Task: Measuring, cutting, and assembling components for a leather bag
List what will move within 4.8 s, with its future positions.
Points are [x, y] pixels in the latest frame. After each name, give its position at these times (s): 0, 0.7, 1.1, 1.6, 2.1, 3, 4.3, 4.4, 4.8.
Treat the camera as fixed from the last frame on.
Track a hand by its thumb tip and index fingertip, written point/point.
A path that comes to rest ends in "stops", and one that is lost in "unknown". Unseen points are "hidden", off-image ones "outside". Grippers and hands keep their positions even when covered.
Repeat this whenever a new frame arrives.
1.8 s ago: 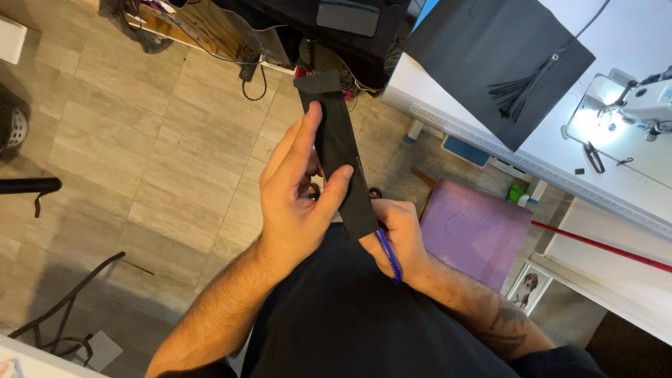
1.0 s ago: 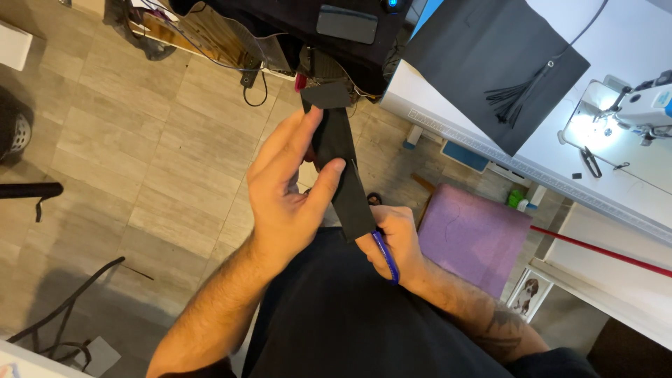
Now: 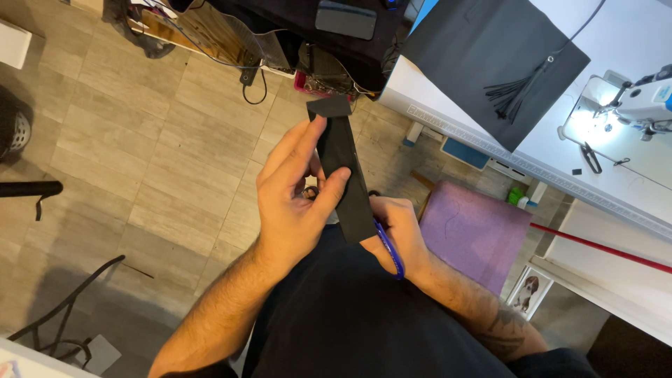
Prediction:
wide black leather strip: [342, 164] [344, 173] [350, 176] [358, 178] [363, 178] [362, 179] [345, 153] [341, 162] [355, 156]
blue-handled scissors: [376, 220] [378, 227] [380, 225] [386, 227] [386, 215] [380, 203] [414, 223] [413, 226] [423, 229]
thin black leather strip: hidden hidden hidden hidden hidden hidden hidden [344, 131] [334, 208]
left hand: [343, 168]/[321, 120] [348, 177]/[325, 129] [355, 182]/[331, 133] [362, 186]/[342, 137] [365, 188]/[349, 139] [365, 188]/[352, 142] [337, 153]/[325, 154] [338, 145]/[325, 157] [356, 167]/[345, 159]
right hand: [349, 218]/[368, 234] [355, 220]/[368, 235] [361, 224]/[370, 233] [360, 222]/[364, 228] [356, 204]/[355, 216] [352, 198]/[348, 207] [396, 235]/[395, 229] [395, 237]/[397, 234] [398, 237]/[411, 231]

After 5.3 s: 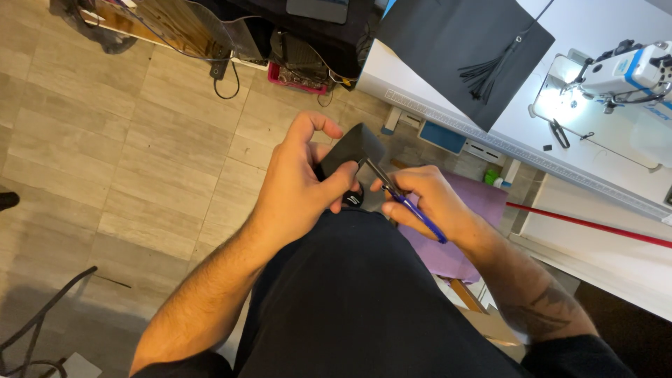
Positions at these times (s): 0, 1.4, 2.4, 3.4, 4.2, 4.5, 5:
wide black leather strip: [350, 148] [331, 133] [328, 151] [400, 123] [178, 257] outside hidden
blue-handled scissors: [399, 195] [394, 190] [495, 209] [608, 137] stops
thin black leather strip: [358, 167] [345, 152] [336, 165] [411, 136] [211, 274] [208, 276] [160, 361]
left hand: [350, 170]/[341, 140] [338, 153]/[317, 134] [332, 163]/[323, 152] [405, 136]/[395, 133] [187, 266]/[186, 265] outside unknown
right hand: [375, 209]/[386, 210] [370, 202]/[363, 185] [490, 208]/[493, 214] [532, 153]/[537, 150] [201, 249]/[205, 256] [191, 259]/[189, 262] [154, 366]/[161, 363]

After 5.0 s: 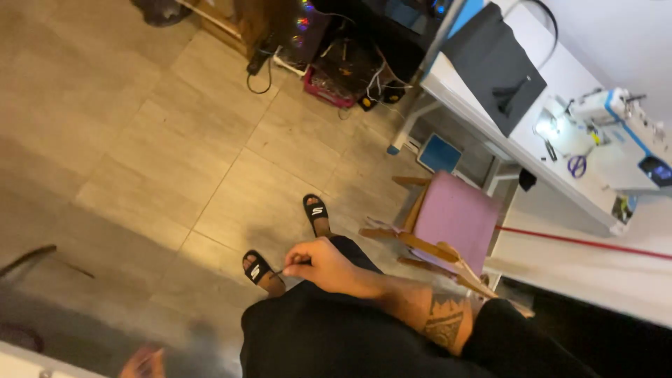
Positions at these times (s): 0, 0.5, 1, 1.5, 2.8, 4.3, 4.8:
thin black leather strip: [289, 268] [383, 231] [469, 165] [538, 111] [557, 108] [609, 87] [601, 93]
black leather tassel with metal ring: [509, 94] [509, 94] [509, 94] [509, 94] [509, 94] [576, 93] [575, 98]
right hand: [283, 272]/[289, 271] [388, 242]/[385, 242] [493, 195]/[493, 194] [533, 114]/[531, 131] [568, 103]/[562, 105] [613, 87]/[605, 91] [598, 92]/[593, 96]

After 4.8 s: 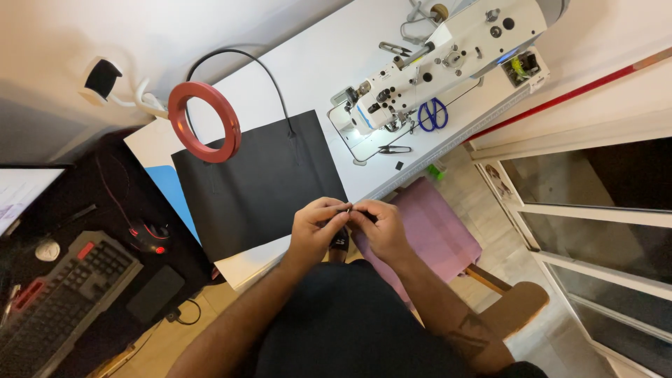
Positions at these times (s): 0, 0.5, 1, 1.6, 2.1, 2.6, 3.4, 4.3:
thin black leather strip: [350, 211] [329, 213] [325, 214] [337, 212] [348, 220] [340, 209] [298, 154] [296, 145]
black leather tassel with metal ring: [339, 231] [318, 233] [316, 198] [340, 202] [348, 225] [337, 221] [311, 187] [310, 182]
left hand: [349, 213]/[350, 208] [319, 211]/[320, 211] [312, 216]/[311, 218] [325, 217]/[326, 219] [343, 223]/[340, 225] [343, 216]/[338, 217] [288, 150]/[288, 154] [296, 145]/[295, 145]
right hand: [347, 212]/[348, 214] [335, 214]/[334, 210] [337, 214]/[336, 209] [346, 209]/[342, 203] [350, 207]/[353, 200] [341, 209]/[341, 201] [306, 150]/[304, 147] [293, 145]/[296, 141]

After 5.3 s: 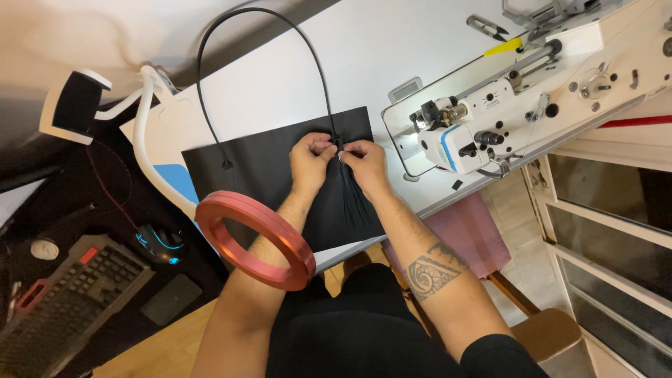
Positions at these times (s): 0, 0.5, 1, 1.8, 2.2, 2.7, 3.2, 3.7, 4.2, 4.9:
thin black leather strip: [338, 149] [337, 151] [339, 159] [349, 171] [355, 174] [368, 148] [358, 142] [348, 136] [344, 125] [343, 123]
black leather tassel with metal ring: [352, 196] [352, 196] [352, 196] [353, 209] [346, 217] [349, 204] stops
left hand: [334, 146]/[329, 137] [329, 148]/[326, 139] [341, 170]/[328, 144] [337, 181]/[334, 169] [329, 185]/[329, 183] [322, 141]/[323, 134] [320, 124]/[329, 116] [327, 136]/[336, 119] [335, 133]/[336, 111] [326, 128]/[331, 121]
right hand: [340, 152]/[343, 148] [346, 153]/[348, 150] [342, 160]/[343, 157] [363, 160]/[365, 152] [377, 142]/[378, 137] [372, 129]/[373, 125] [373, 122]/[374, 118] [362, 125]/[363, 120] [354, 121]/[352, 117] [354, 132]/[353, 128]

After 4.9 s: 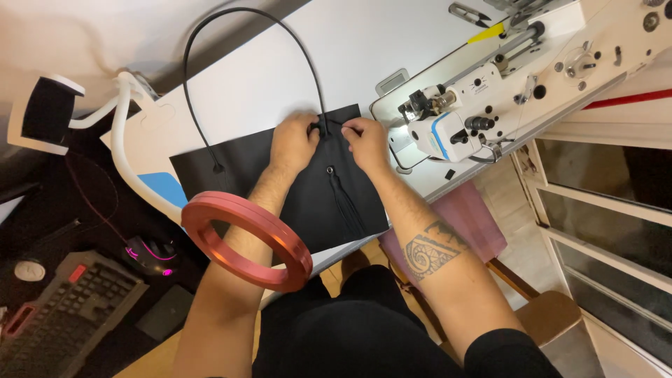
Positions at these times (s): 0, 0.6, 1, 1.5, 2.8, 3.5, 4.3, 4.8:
thin black leather strip: [332, 122] [317, 113] [328, 128] [330, 134] [336, 132] [336, 136] stops
left hand: [315, 128]/[319, 121] [304, 132]/[299, 115] [299, 106]/[298, 106] [323, 164]/[321, 161] [337, 178]/[324, 164] [337, 172]/[330, 159] [339, 169]/[331, 162] [331, 172]/[328, 164]
right hand: [343, 129]/[342, 126] [347, 149]/[346, 144] [339, 151]/[344, 155] [338, 152]/[340, 151] [337, 154]/[343, 145] [336, 152]/[340, 145] [335, 154]/[342, 149] [334, 161]/[342, 152]

